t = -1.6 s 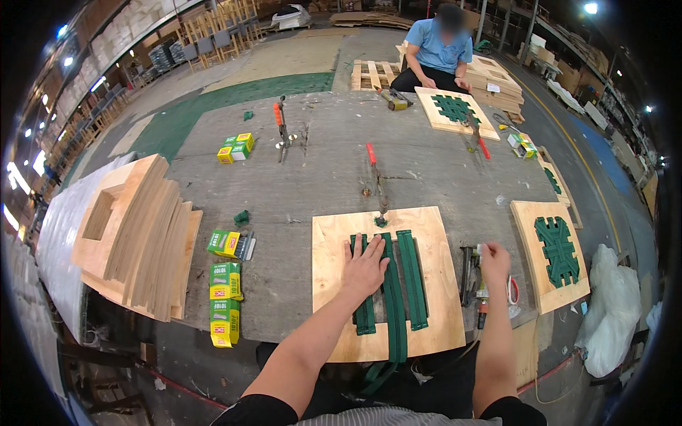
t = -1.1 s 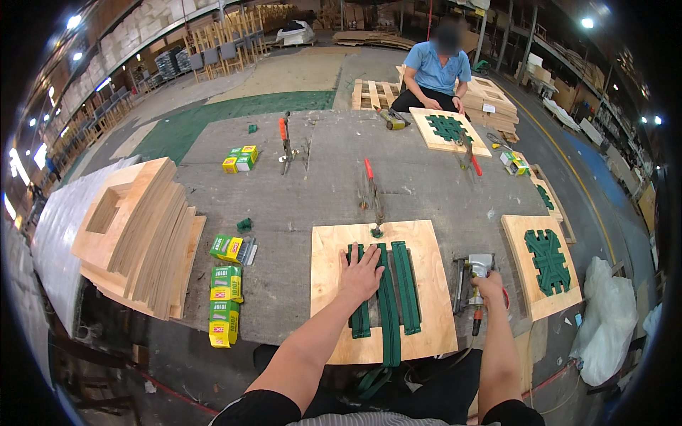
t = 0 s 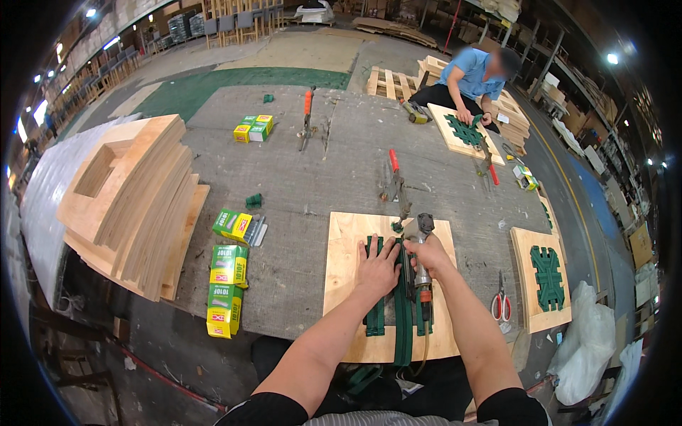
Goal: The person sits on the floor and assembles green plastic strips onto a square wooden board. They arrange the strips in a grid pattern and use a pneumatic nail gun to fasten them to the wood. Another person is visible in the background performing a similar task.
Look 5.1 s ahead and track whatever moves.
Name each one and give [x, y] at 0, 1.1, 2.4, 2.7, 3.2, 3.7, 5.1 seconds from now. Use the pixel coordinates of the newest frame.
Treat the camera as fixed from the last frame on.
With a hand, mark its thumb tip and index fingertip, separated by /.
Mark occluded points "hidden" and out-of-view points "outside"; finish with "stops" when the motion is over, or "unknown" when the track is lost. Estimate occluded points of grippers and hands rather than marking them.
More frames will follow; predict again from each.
pneumatic staple gun: [420, 256] [412, 258] [475, 288] [472, 278] [486, 287] stops
long green webbing strap: [403, 316] [405, 322] [405, 319] [389, 332] [389, 339] [398, 335] [394, 352]
left hand: [400, 265]/[398, 242] [392, 264]/[393, 254] [384, 295]/[386, 287] [372, 388]/[365, 369] [390, 375]/[394, 378] [383, 391]/[372, 385] [380, 357]/[410, 344]
right hand: [405, 242]/[410, 237] [397, 248]/[402, 243] [477, 266]/[471, 273] [473, 272]/[479, 272] [420, 332]/[408, 334] [398, 329]/[388, 338] [394, 375]/[386, 385]

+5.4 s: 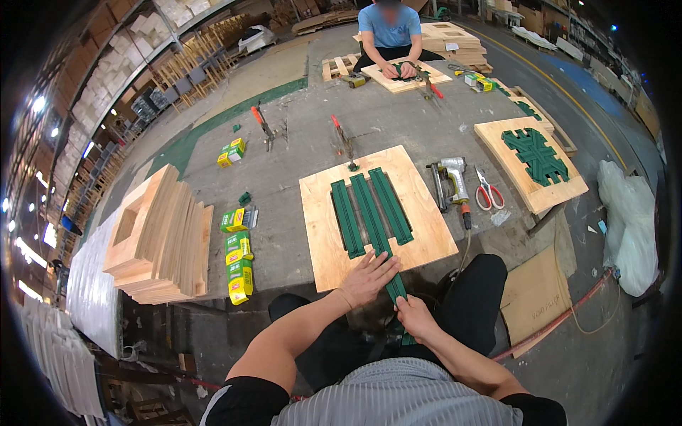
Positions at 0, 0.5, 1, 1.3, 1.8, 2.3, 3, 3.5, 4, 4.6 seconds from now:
pneumatic staple gun: [452, 181] [452, 181] [452, 181] [452, 181] [452, 181] [443, 176] [445, 186] [405, 261] [403, 262] [398, 270]
long green webbing strap: [392, 277] [394, 280] [399, 267] [395, 270] [395, 271] [390, 269] [405, 271] [413, 270] [406, 267] [400, 258]
left hand: [379, 283]/[401, 262] [380, 285]/[400, 264] [393, 301]/[408, 282] [392, 300]/[386, 293] [403, 283]/[401, 275] [392, 279]/[389, 266] [396, 280]/[395, 272] [397, 285]/[395, 270] [398, 276]/[397, 267] [397, 275]/[396, 267]
right hand: [397, 298]/[395, 311] [401, 303]/[400, 316] [401, 294]/[403, 306] [395, 288]/[399, 296] [398, 295]/[399, 292] [448, 192]/[457, 195] [444, 173]/[451, 175] [400, 263]/[403, 258] [394, 265]/[399, 255] [386, 272]/[394, 262]

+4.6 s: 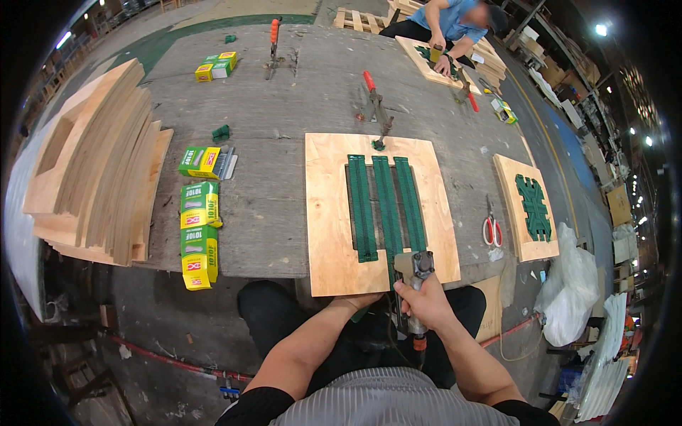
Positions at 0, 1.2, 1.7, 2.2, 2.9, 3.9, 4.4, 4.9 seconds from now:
pneumatic staple gun: [412, 290] [433, 282] [424, 280] [418, 281] [436, 281] [464, 219] stops
red-handled scissors: [491, 226] [491, 226] [491, 226] [491, 226] [491, 226] [486, 225] [490, 231] [436, 272]
long green webbing strap: [391, 261] [377, 261] [376, 262] [375, 261] [372, 269] [386, 275] [384, 273] [378, 271]
left hand: [389, 281]/[386, 270] [390, 217]/[393, 227] [390, 217]/[394, 226] [389, 215]/[393, 225] [385, 221]/[384, 231] [388, 269]/[382, 270] [386, 247]/[377, 251] [385, 220]/[388, 229]
right hand: [396, 286]/[403, 275] [419, 276]/[419, 270] [408, 273]/[411, 266] [400, 276]/[405, 271] [427, 254]/[425, 255] [482, 225]/[491, 224] [487, 237]/[493, 217] [434, 279]/[438, 258]

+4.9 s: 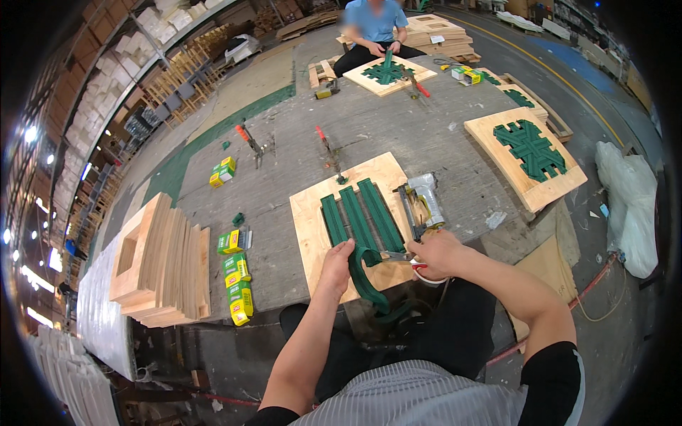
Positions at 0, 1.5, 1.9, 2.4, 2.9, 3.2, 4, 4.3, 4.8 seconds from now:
pneumatic staple gun: [421, 206] [421, 206] [421, 203] [454, 188] hidden hidden [460, 188] stops
red-handled scissors: [413, 263] [469, 196] [484, 211] stops
square wooden board with green strips: [361, 224] [361, 224] [361, 224] [361, 224] [361, 224] [361, 224] [360, 225] [361, 229] [349, 238]
long green webbing strap: [362, 279] [354, 308] [355, 308] [317, 256] [345, 257] [344, 255] [351, 293] [385, 310] [350, 316]
red-handled toggle clamp: [329, 151] [329, 151] [329, 151] [329, 151] [350, 142] [348, 141] [318, 138] stops
left hand: [350, 237]/[358, 243] [341, 302]/[355, 298] [350, 311]/[355, 304] [295, 223]/[304, 223] [333, 221]/[329, 206] [331, 225]/[326, 211] [342, 245]/[343, 233] [388, 306]/[394, 308] [332, 289]/[346, 295]
right hand: [419, 271]/[417, 250] [461, 207]/[471, 192] [422, 205]/[435, 197] [460, 178]/[470, 169] [330, 125]/[332, 111] [314, 115]/[320, 115] [434, 238]/[441, 230] [436, 241]/[449, 226] [434, 252]/[443, 238]

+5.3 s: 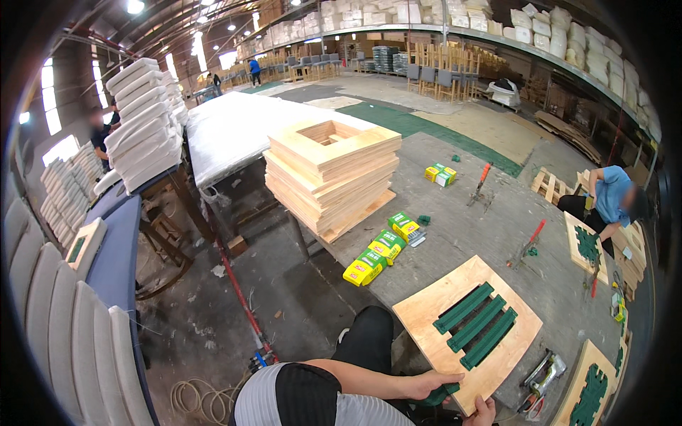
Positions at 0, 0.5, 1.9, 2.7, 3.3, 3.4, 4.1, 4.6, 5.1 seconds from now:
square wooden board with green strips: [474, 327] [490, 347] [492, 331] stops
long green webbing strap: [439, 395] [425, 374] [415, 385] [454, 340] [455, 335] [451, 336] [451, 340] [448, 345] [457, 354]
red-handled toggle clamp: [529, 244] [529, 244] [529, 244] [529, 244] [522, 256] stops
left hand: [464, 373]/[464, 381] [445, 367]/[454, 366] [408, 391]/[406, 375] [467, 320]/[479, 308] [455, 327]/[475, 311] [454, 326]/[473, 311] [470, 311]/[479, 302] [470, 310]/[475, 303] [483, 337]/[486, 344]
right hand: [480, 394]/[484, 386] [528, 394]/[520, 381] [465, 388]/[455, 392] [545, 218]/[554, 212] [518, 228]/[525, 228] [516, 226]/[522, 227] [493, 375]/[498, 370] [497, 370]/[505, 368] [442, 366]/[445, 362]

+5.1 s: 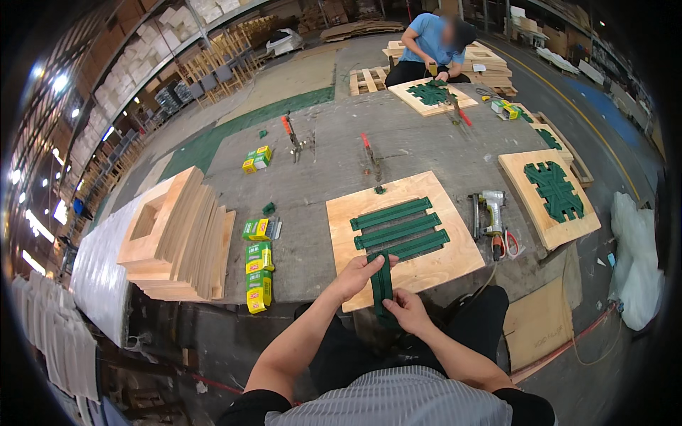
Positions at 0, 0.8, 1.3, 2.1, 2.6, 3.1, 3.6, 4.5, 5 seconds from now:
long green webbing strap: [382, 285] [384, 278] [373, 268] [374, 269] [385, 261] [389, 282] [399, 286] [370, 239] [376, 238]
left hand: [383, 257]/[395, 257] [378, 257]/[372, 254] [382, 258]/[377, 256] [373, 244]/[372, 247] [373, 229]/[373, 220] [373, 222]/[369, 218] [378, 216]/[376, 217] [361, 209]/[358, 206] [367, 211]/[364, 210]
right hand: [384, 303]/[384, 297] [387, 297]/[389, 283] [373, 265]/[365, 270] [379, 268]/[372, 268] [387, 284]/[385, 279] [376, 229]/[370, 232] [391, 208]/[380, 217] [365, 280]/[364, 273] [368, 274]/[368, 269]

